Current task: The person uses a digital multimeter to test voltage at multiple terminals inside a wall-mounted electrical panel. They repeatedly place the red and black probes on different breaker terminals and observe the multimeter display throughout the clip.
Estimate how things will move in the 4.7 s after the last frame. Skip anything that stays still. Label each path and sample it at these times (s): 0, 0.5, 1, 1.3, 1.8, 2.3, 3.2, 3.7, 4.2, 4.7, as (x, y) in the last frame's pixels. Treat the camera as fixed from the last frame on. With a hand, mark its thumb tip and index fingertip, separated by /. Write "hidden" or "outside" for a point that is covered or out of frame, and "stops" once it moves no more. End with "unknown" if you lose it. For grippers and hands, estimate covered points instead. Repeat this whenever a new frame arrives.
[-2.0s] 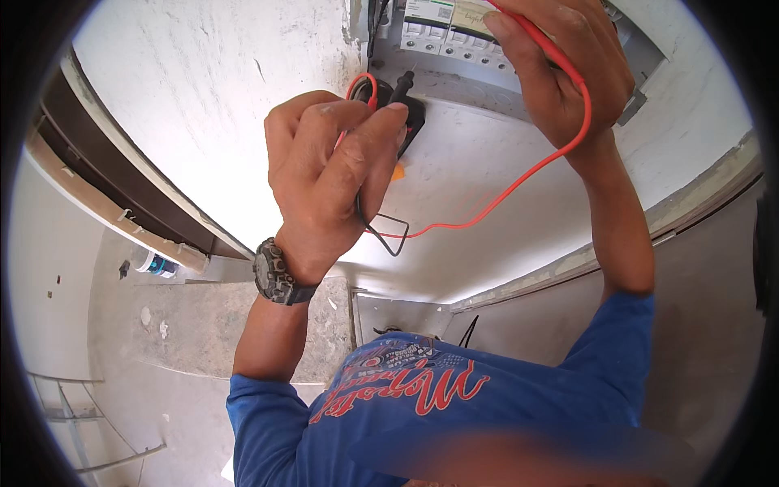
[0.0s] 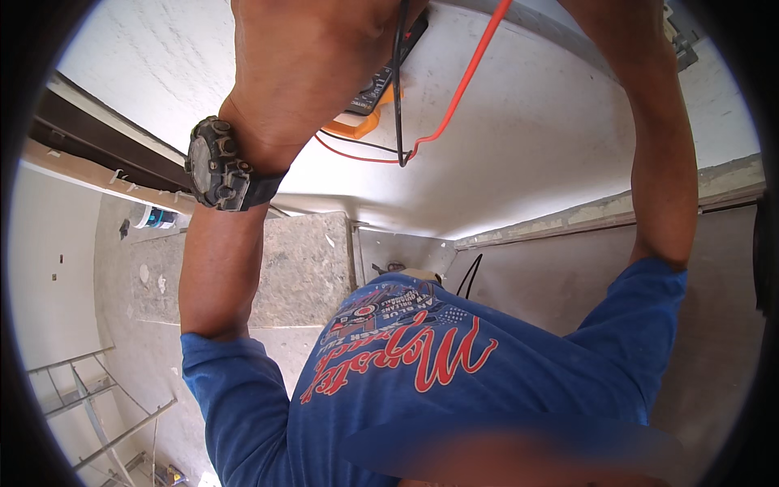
black test probe: (403, 12) (383, 30) (440, 57) (463, 91) (418, 105) (390, 136) (411, 69) (427, 69) (369, 70) (389, 22)
left hand: outside outside (442, 106)/(459, 72) (460, 151)/(483, 115) (373, 192)/(433, 121) (353, 222)/(398, 153) (399, 124)/(398, 95) (416, 179)/(393, 69) (327, 182)/(320, 82) (417, 189)/(291, 10)

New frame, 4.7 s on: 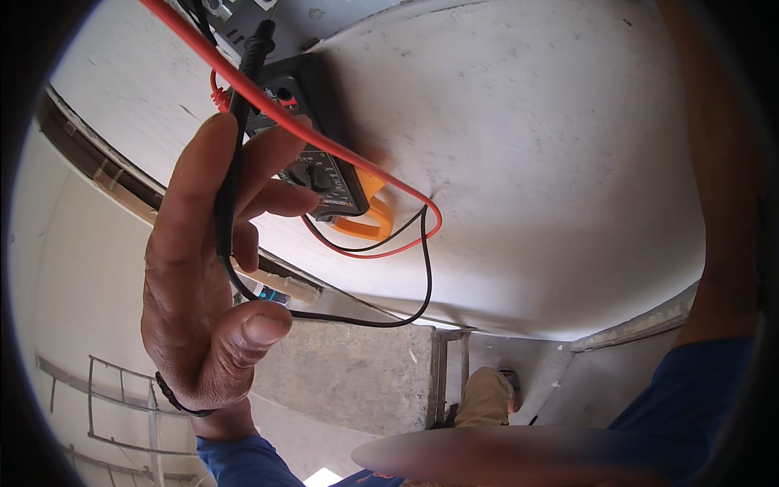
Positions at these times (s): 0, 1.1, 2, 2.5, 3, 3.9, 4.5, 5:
black test probe: (242, 97) (338, 67) (319, 41) (315, 48) (320, 47) (319, 51) (314, 44) (308, 49)
left hand: (300, 333)/(200, 122) (397, 279)/(353, 79) (276, 96)/(337, 55) (271, 102)/(340, 63) (284, 111)/(347, 69) (295, 132)/(341, 81) (275, 121)/(344, 70) (285, 134)/(345, 78)

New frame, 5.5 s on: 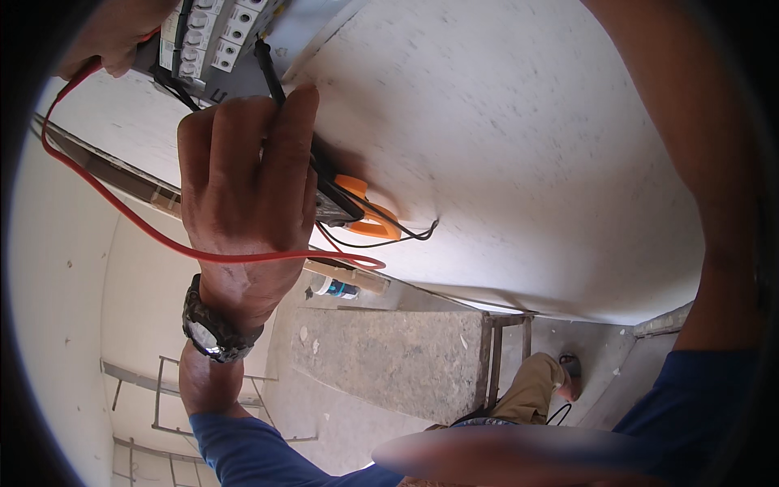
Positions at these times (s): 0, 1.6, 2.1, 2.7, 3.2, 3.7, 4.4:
black test probe: (273, 83) (290, 69) (290, 75) (270, 80) (283, 73) (289, 77) (313, 31)
red test probe: (88, 68) hidden hidden hidden hidden (114, 24) (101, 49)
left hand: (278, 152)/(308, 92) (352, 104)/(309, 85) (338, 91)/(302, 87) (342, 115)/(301, 105) (343, 99)/(318, 111) (315, 104)/(339, 94) (337, 49)/(370, 28)

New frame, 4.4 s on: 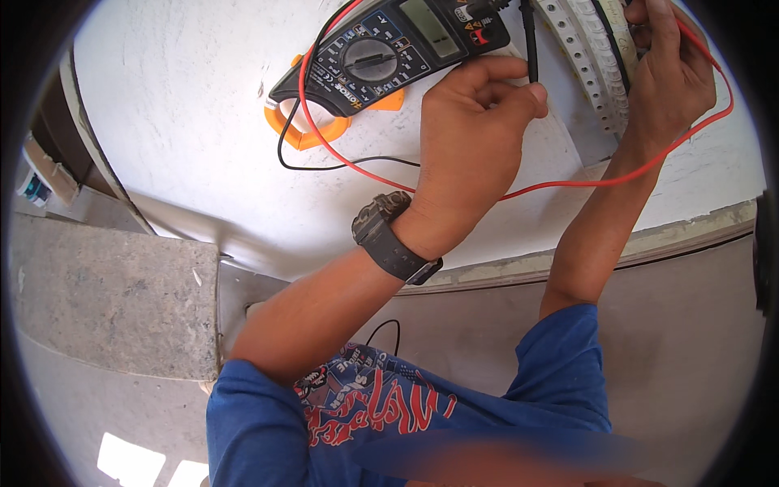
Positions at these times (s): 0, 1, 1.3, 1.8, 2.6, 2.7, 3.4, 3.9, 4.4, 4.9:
black test probe: (531, 43) (533, 51) (532, 47) (522, 43) (508, 54) (506, 55) (503, 68) (504, 69) (484, 72) (484, 75)
red test probe: hidden hidden hidden (669, 28) (651, 35) (650, 36) (653, 51) (661, 49) (647, 50) (651, 50)
left hand: (539, 91)/(523, 74) (540, 95)/(521, 78) (540, 93)/(523, 74) (524, 92)/(512, 75) (509, 104)/(496, 81) (509, 105)/(496, 81) (495, 112)/(491, 89) (496, 112)/(492, 90) (478, 112)/(475, 94) (481, 116)/(479, 98)

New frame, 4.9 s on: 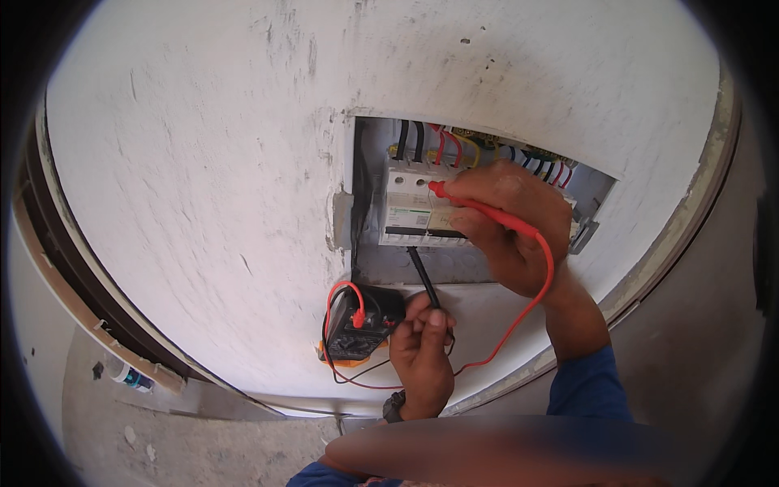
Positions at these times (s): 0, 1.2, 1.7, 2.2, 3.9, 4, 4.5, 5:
black test probe: (424, 279) (430, 277) (438, 275) (420, 275) (441, 255) (442, 253) (438, 249) (442, 246)
red test probe: (484, 208) hidden hidden hidden hidden (500, 175) hidden hidden
left hand: (432, 316)/(430, 296) (435, 308)/(435, 285) (444, 296)/(442, 274) (421, 301)/(428, 285) (459, 286)/(454, 271) (463, 284)/(453, 272) (470, 278)/(446, 260) (473, 276)/(446, 258)

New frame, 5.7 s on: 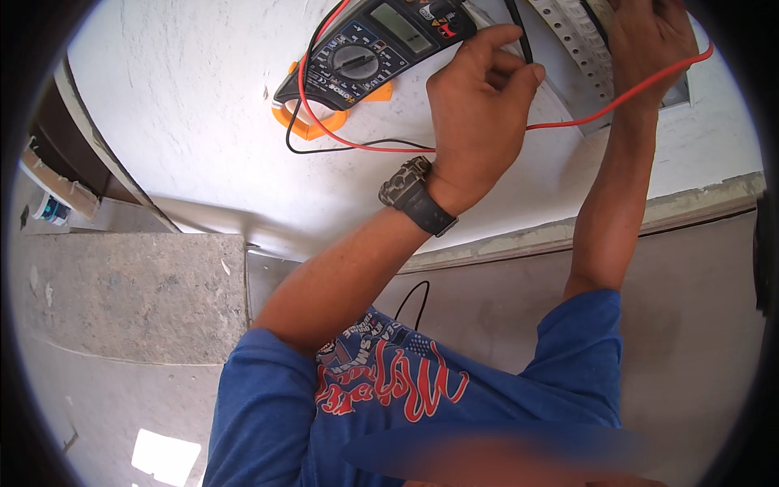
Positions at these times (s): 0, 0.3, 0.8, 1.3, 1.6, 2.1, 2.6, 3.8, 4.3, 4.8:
black test probe: (519, 27) (519, 32) (512, 35) (498, 23) (495, 33) (505, 35) (518, 20) (531, 23) (525, 13) (528, 13)
left hand: (535, 76)/(515, 39) (529, 76)/(514, 39) (524, 74)/(510, 36) (515, 75)/(493, 31) (508, 86)/(488, 39) (513, 95)/(489, 37) (518, 70)/(502, 21) (549, 83)/(529, 36) (528, 60)/(531, 25) (532, 59)/(527, 18)

